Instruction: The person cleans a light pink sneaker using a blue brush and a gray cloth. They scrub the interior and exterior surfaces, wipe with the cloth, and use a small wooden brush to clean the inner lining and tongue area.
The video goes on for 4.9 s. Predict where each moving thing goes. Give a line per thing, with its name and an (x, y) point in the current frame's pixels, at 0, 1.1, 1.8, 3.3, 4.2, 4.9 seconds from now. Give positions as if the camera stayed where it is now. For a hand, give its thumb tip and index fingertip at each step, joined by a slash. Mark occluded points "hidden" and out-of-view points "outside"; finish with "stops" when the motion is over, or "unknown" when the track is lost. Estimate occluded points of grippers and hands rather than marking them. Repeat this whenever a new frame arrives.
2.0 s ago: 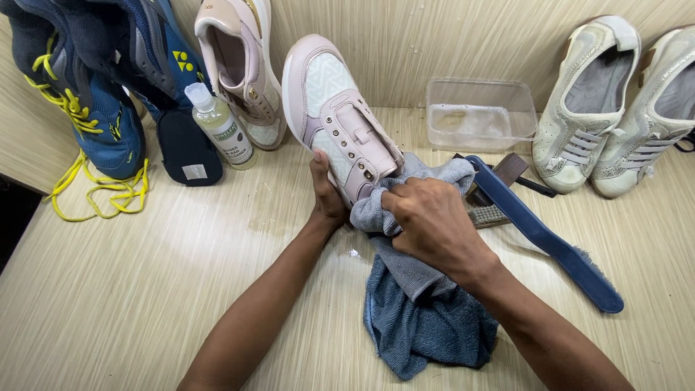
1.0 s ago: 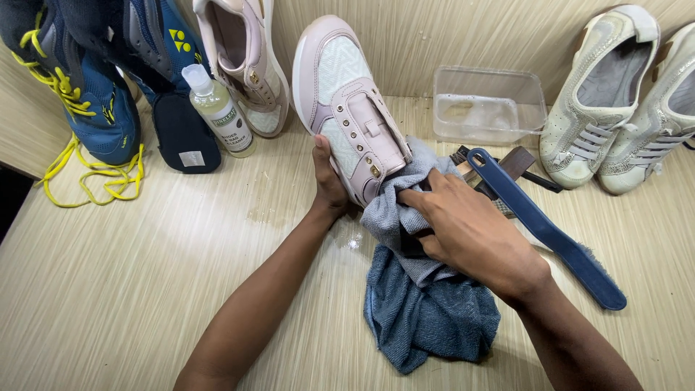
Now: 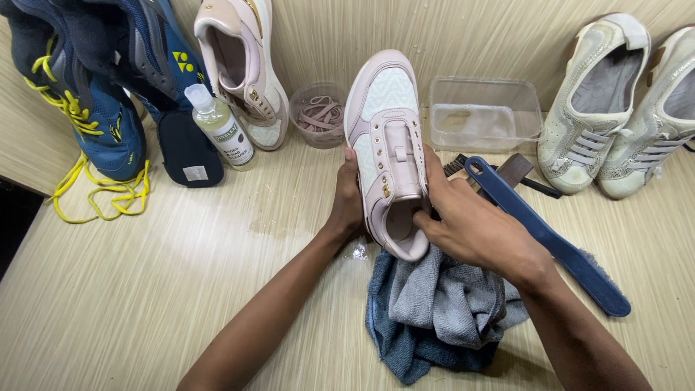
light pink sneaker: (389, 154) (396, 189) (387, 184) (384, 194) (369, 213) (372, 212)
small wooden brush with dark bristles: (456, 168) (456, 168) (456, 168) (424, 181) (373, 169) (382, 173)
dark brush with yellow bristles: (510, 171) (510, 171) (521, 175) hidden (442, 190) (442, 190)
left hand: (349, 148)/(395, 161) (392, 151)/(392, 149) (381, 137)/(377, 142) (375, 135)/(378, 138) (370, 123)/(355, 149) (375, 119)/(353, 153)
right hand: (418, 215)/(409, 146) (435, 264)/(454, 264) (501, 173)/(527, 147) (429, 197)/(430, 171) (373, 184)/(386, 162) (397, 152)/(420, 149)

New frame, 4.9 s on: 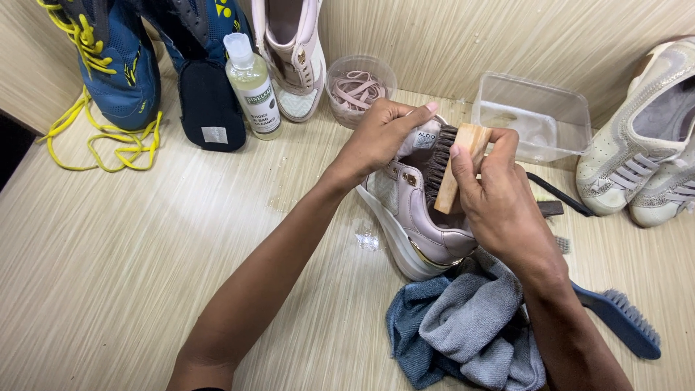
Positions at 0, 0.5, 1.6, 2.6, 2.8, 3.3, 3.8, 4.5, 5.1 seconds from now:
small wooden brush with dark bristles: (456, 168) (435, 158) (521, 63) (535, 92) (542, 89) (518, 90) (399, 161) (396, 158) (418, 127)
left hand: (438, 105)/(405, 139) (427, 97)/(419, 107) (437, 106)/(455, 115) (447, 118)/(439, 130) (445, 115)/(440, 133) (429, 105)/(441, 129) (417, 98)/(439, 115) (411, 95)/(427, 112) (418, 91)/(442, 110)
right hand: (459, 146)/(478, 146) (420, 137)/(440, 154) (544, 39)/(550, 24) (514, 100)/(537, 73) (517, 92)/(548, 73) (533, 70)/(557, 58) (383, 165)/(413, 151) (381, 152)/(397, 111) (411, 132)/(431, 98)

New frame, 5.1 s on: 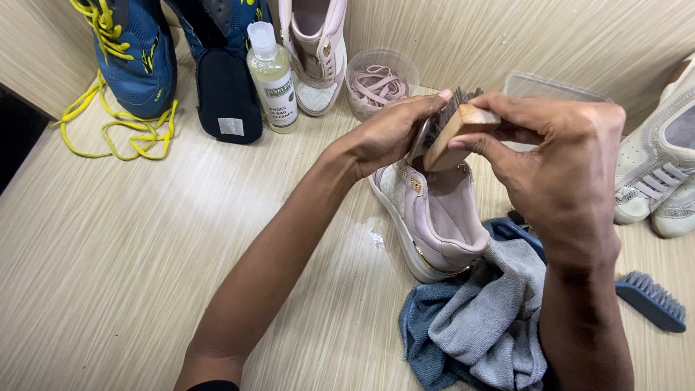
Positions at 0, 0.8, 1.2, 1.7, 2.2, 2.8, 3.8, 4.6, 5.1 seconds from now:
small wooden brush with dark bristles: (454, 133) (452, 136) (443, 160) (440, 164) (436, 167) (443, 153) (440, 164) (451, 130) (449, 141)
left hand: (448, 93)/(470, 113) (441, 109)/(435, 137) (444, 105)/(449, 135) (437, 105)/(455, 121) (444, 108)/(447, 133) (440, 115)/(453, 134) (438, 109)/(433, 138) (438, 102)/(444, 125) (440, 102)/(450, 130)
right hand: (443, 136)/(468, 102) (439, 136)/(466, 106) (447, 164)/(442, 136) (434, 170)/(434, 150) (432, 167)/(426, 150) (436, 145)/(457, 112) (440, 161)/(433, 140) (461, 124)/(471, 94) (473, 140)/(464, 112)

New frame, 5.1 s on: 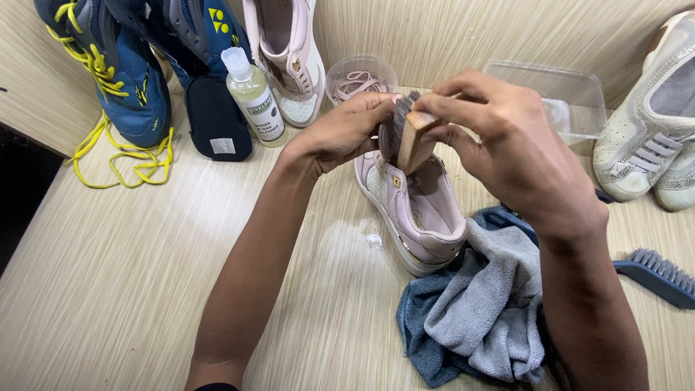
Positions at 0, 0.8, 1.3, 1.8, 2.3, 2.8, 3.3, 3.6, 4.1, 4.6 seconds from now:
small wooden brush with dark bristles: (412, 135) (409, 145) (470, 66) (574, 72) (548, 88) (518, 93) (516, 98) (538, 84) (544, 75) (479, 139)
left hand: (404, 97)/(419, 123) (405, 99)/(413, 121) (387, 137)/(405, 95) (427, 124)/(418, 130) (427, 122)/(412, 130) (427, 121)/(415, 129) (428, 120)/(417, 130) (427, 121)/(416, 130) (428, 111)/(424, 104) (415, 105)/(408, 112)
right hand: (434, 130)/(421, 105) (416, 132)/(407, 110) (509, 37)/(525, 28) (624, 35)/(614, 45) (519, 98)/(537, 65) (498, 116)/(515, 80) (500, 121)/(514, 82) (513, 99)/(535, 66) (518, 94)/(543, 62) (455, 139)/(469, 104)

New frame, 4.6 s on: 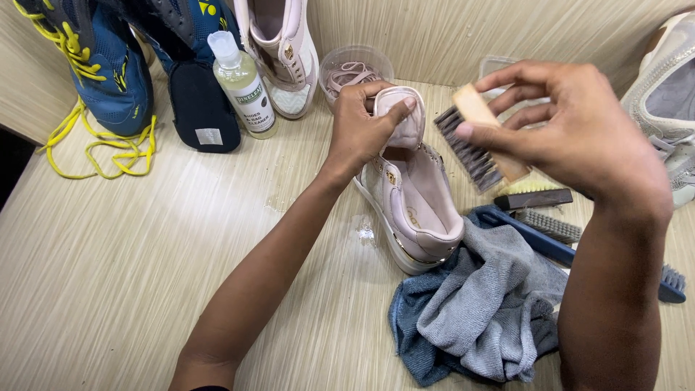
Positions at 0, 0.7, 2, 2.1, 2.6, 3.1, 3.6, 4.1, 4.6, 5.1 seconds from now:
light pink sneaker: (410, 190) (393, 196) (398, 193) (398, 192) (408, 194) (403, 198) (407, 201) (412, 196) (413, 200) (409, 202)
small wooden brush with dark bristles: (481, 137) (409, 178) (406, 171) (416, 190) (439, 205) (416, 203) (407, 177) (506, 141) (480, 179) (480, 179)
long-handled blue brush: (556, 249) (556, 249) (556, 249) (556, 249) (556, 249) (556, 249) (556, 249) (556, 249) (556, 249) (694, 264)
left hand: (414, 99)/(406, 106) (419, 98)/(411, 109) (429, 103)/(425, 107) (429, 103)/(425, 104) (426, 102)/(423, 105) (414, 98)/(397, 123) (403, 93)/(401, 108) (403, 92)/(402, 104) (422, 99)/(423, 115) (431, 120)/(406, 151)
right hand: (457, 136)/(472, 100) (403, 189)/(413, 171) (425, 210)/(432, 213) (429, 213)/(443, 220) (460, 236)/(464, 243) (445, 221)/(408, 211) (415, 157)/(429, 189) (545, 111)/(531, 123) (497, 206)/(501, 197) (608, 160)/(643, 160)

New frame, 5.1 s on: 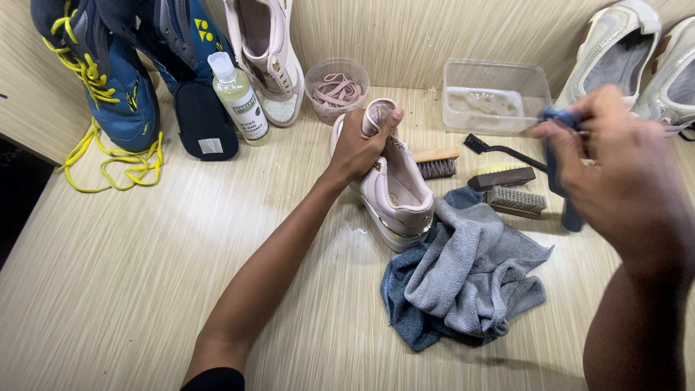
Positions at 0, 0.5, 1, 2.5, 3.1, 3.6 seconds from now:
light pink sneaker: (389, 182) (377, 179) (369, 175) (381, 172) stops
long-handled blue brush: (563, 168) (549, 109) hidden (545, 98) (528, 114) (540, 102)
left hand: (400, 110)/(382, 139) (337, 119)/(362, 139) (337, 141)/(351, 140) (361, 160)/(338, 166) (360, 160)/(344, 163) (360, 161)/(344, 164)
right hand: (540, 126)/(566, 123) outside/(667, 60) unknown

